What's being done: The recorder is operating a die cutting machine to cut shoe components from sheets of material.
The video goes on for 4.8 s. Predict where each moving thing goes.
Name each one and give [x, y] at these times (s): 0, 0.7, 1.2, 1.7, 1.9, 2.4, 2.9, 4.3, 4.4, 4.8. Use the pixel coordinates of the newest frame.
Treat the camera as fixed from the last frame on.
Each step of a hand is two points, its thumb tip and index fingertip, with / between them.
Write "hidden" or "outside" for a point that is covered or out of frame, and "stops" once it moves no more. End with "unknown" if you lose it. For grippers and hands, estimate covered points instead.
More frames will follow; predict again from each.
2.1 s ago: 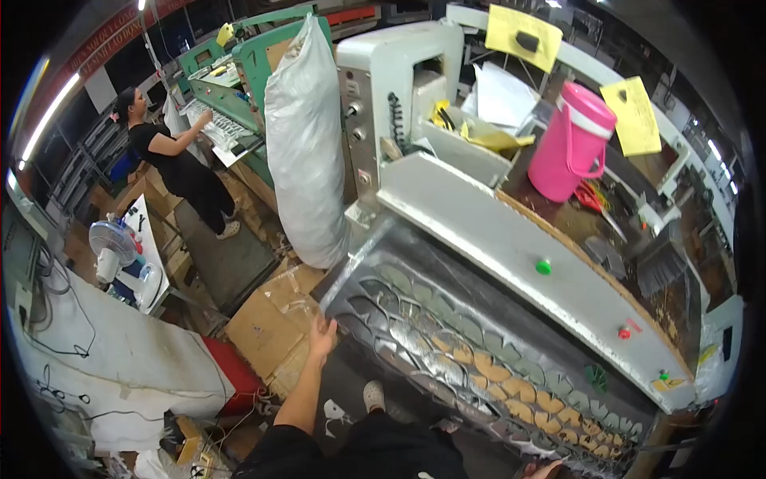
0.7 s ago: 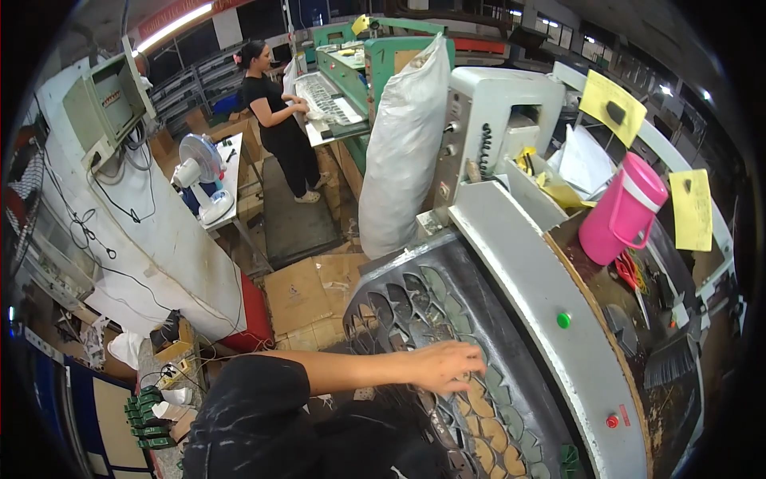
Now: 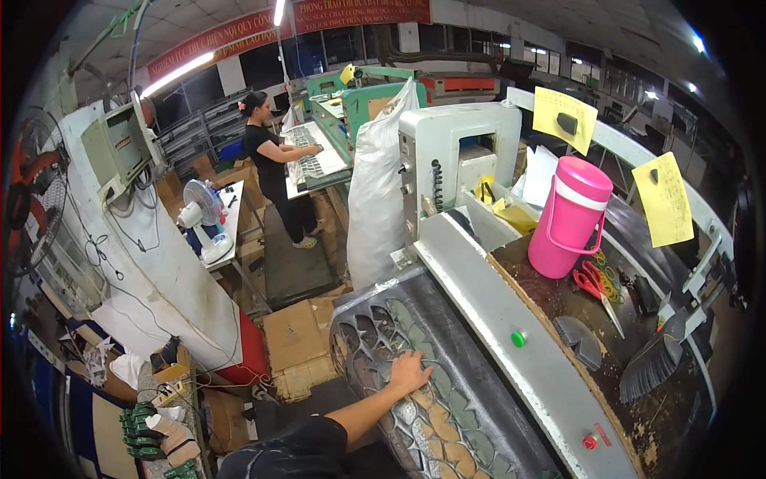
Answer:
left hand: [429, 369]/[419, 356] [432, 361]/[427, 358] [424, 350]/[419, 348] [444, 381]/[443, 382] [479, 411]/[485, 411] [489, 467]/[511, 435] [481, 453]/[515, 461] [440, 447]/[442, 439] [439, 451]/[441, 444] [430, 450]/[427, 445]

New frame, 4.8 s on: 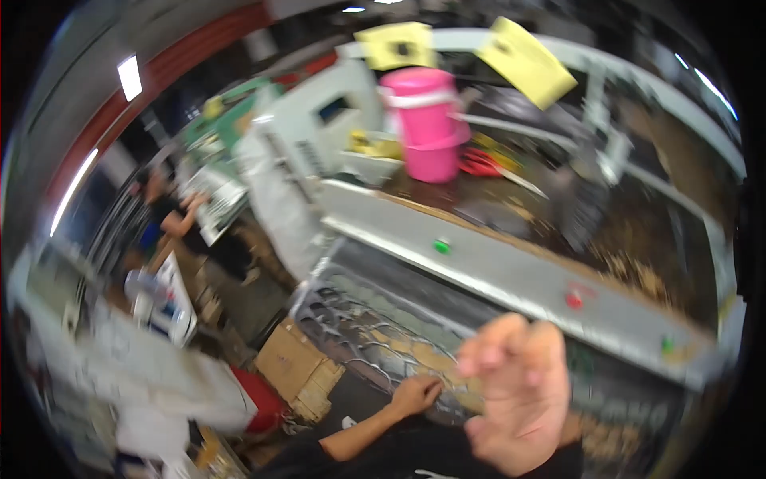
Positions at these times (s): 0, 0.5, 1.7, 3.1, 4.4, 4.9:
green metal cutting die: [579, 362] [579, 362] [577, 363] [366, 273] [359, 275] [356, 273]
left hand: [441, 389]/[438, 386] [434, 372]/[432, 371] [562, 384]/[586, 360] [360, 274]/[366, 257] [356, 282]/[357, 262] [354, 280]/[355, 261]

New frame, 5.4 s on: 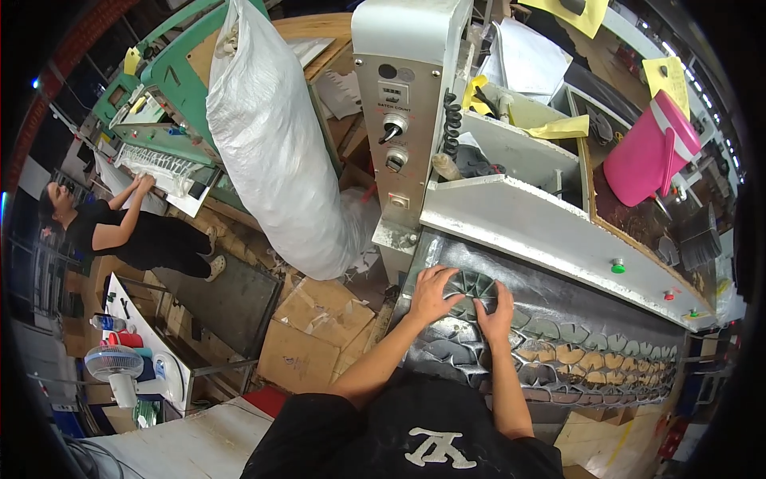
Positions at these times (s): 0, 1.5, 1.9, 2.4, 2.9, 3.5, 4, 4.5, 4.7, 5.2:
green metal cutting die: [470, 287] [466, 288] [466, 289] [469, 282] hidden hidden hidden [457, 290] [471, 305] [503, 331]
sliding cutting table with handle: [563, 354] [563, 354] [563, 354] [563, 354] [560, 319] [578, 307] [570, 318] [558, 361] stops
gray material sheet with cutouts: [566, 322] [566, 322] [566, 322] [566, 322] [566, 322] [578, 288] [574, 290] [561, 330] stops
left hand: [461, 295]/[456, 268] [456, 297]/[452, 266] [455, 296]/[453, 271] [460, 290]/[456, 263] [501, 356]/[512, 336] [513, 337]/[522, 322] [506, 352]/[513, 338] [453, 325]/[441, 292] [450, 326]/[436, 295] [466, 284]/[459, 284]
right hand: [477, 301]/[498, 280] [473, 302]/[494, 280] [474, 301]/[493, 281] [477, 297]/[498, 276] [603, 257]/[594, 273] [519, 344]/[529, 326] [513, 356]/[524, 343] [455, 301]/[464, 276] [469, 312]/[484, 296] [511, 322]/[507, 315]

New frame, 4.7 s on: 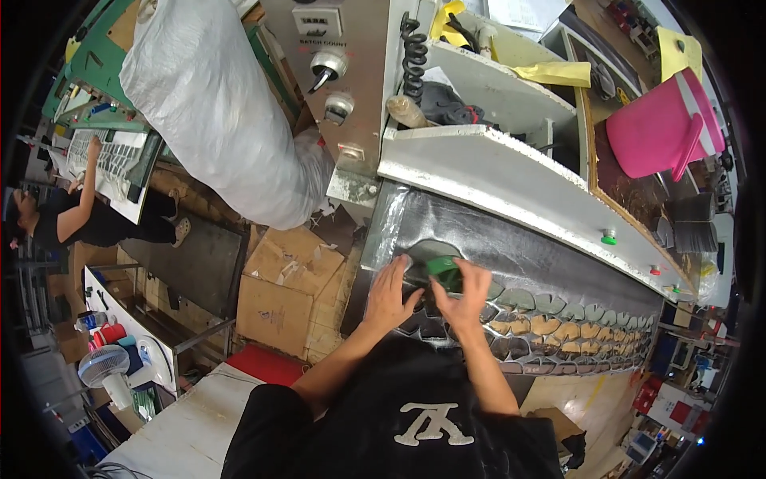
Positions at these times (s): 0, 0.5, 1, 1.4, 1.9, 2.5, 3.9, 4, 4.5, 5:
green metal cutting die: [443, 271] [478, 296] [481, 262] [477, 262] [482, 259] [491, 253] hidden hidden [470, 254] [516, 317]
sliding cutting table with handle: [527, 328] [527, 328] [527, 328] [527, 328] [527, 328] [527, 328] [547, 273] [545, 278] [541, 326] [541, 326]
gray material sheet with cutouts: [529, 292] [529, 292] [529, 292] [529, 292] [529, 292] [529, 292] [554, 257] [553, 258] [551, 297] [551, 297]
gray cut shoe piece: hidden [438, 255] [424, 240] stops
left hand: [420, 289]/[403, 256] [437, 244]/[429, 242] [470, 273]/[463, 244] [466, 270]/[453, 243] [472, 268]/[461, 239] [474, 293]/[466, 265] [434, 456]/[459, 438] [439, 447]/[464, 424] [458, 259]/[461, 230] [509, 320]/[506, 301]
right hand: [440, 277]/[457, 261] [487, 287]/[483, 277] [485, 278]/[500, 267] [481, 276]/[496, 270] [486, 272]/[502, 267] [499, 275]/[521, 263] [499, 320]/[517, 307] [497, 326]/[515, 314] [479, 272]/[487, 244] [506, 324]/[519, 309]

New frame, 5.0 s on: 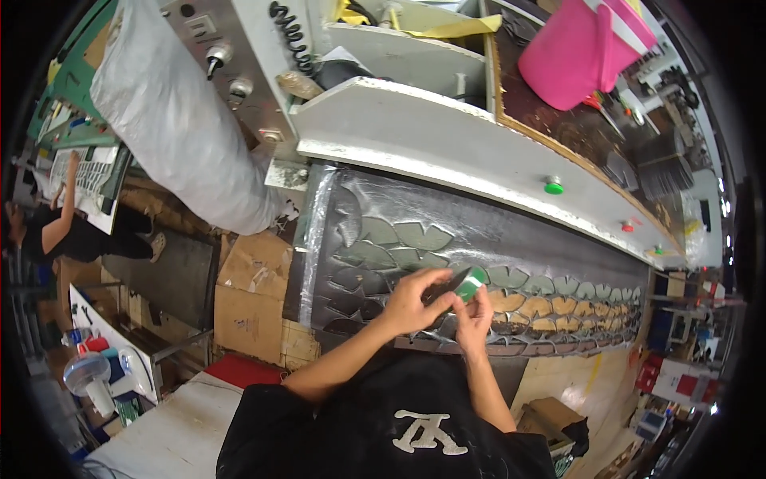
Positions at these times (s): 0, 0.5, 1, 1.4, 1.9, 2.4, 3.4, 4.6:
green metal cutting die: [461, 287] [473, 264] [482, 248] [476, 249] [477, 248] hidden hidden [521, 291]
sliding cutting table with handle: [503, 303] [503, 303] [503, 303] [503, 303] [503, 303] [500, 256] [512, 238] [487, 298]
gray material sheet with cutouts: [503, 268] [503, 268] [503, 268] [503, 268] [503, 268] [502, 234] [512, 221] [492, 268]
gray cut shoe piece: [438, 290] [449, 254] [395, 216] stops
left hand: [449, 290]/[445, 270] [452, 253]/[448, 252] [450, 269]/[446, 240] [448, 266]/[439, 244] [454, 262]/[444, 240] [447, 309]/[449, 287] [450, 290]/[439, 267] [446, 234]/[439, 229]
right hand: [452, 297]/[464, 280] [452, 278]/[458, 260] [474, 267]/[482, 256] [468, 270]/[481, 264] [470, 266]/[485, 261] [508, 192]/[515, 203] [468, 297]/[491, 279] [516, 287]/[510, 278]

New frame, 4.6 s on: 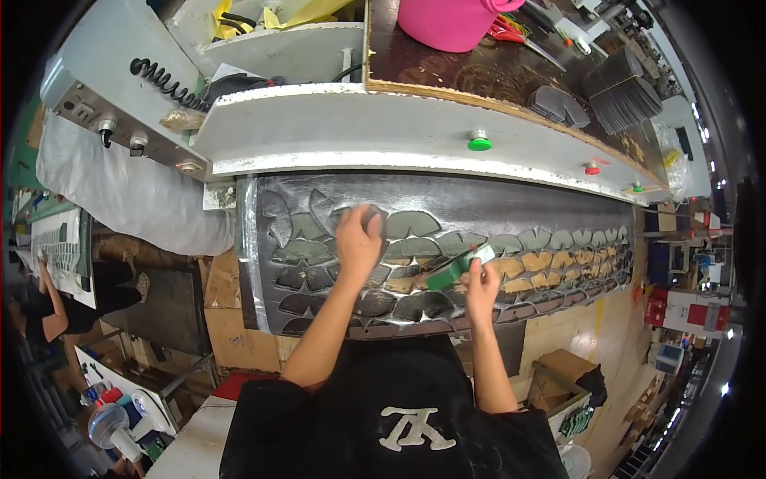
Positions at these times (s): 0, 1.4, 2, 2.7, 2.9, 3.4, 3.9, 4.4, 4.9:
green metal cutting die: [458, 268] [531, 220] [531, 220] [531, 220] [531, 220] [488, 229] [533, 278] [551, 226] [553, 228]
sliding cutting table with handle: [455, 271] [455, 271] [471, 235] [467, 222] [460, 231] [455, 273] stops
gray material sheet with cutouts: [455, 236] [455, 236] [480, 215] [485, 210] [479, 214] [486, 245] stops
gray cut shoe piece: [376, 223] [406, 226] stops
gray cut shoe piece: hidden hidden hidden hidden hidden hidden [483, 255] [437, 229] [437, 229]
left hand: [384, 217]/[377, 213] [450, 233]/[430, 207] [461, 189]/[445, 199] [445, 297]/[433, 276] [445, 306]/[432, 286] [429, 233]/[422, 208] [477, 246]/[473, 250] [486, 244]/[478, 222] [486, 242]/[475, 222]
right hand: [475, 258]/[468, 248] [470, 241]/[487, 223] [470, 303]/[476, 278] [469, 296]/[479, 275] [471, 304]/[480, 283] [462, 240]/[466, 213] [489, 282]/[497, 259] [500, 243]/[508, 234] [500, 239]/[514, 217]

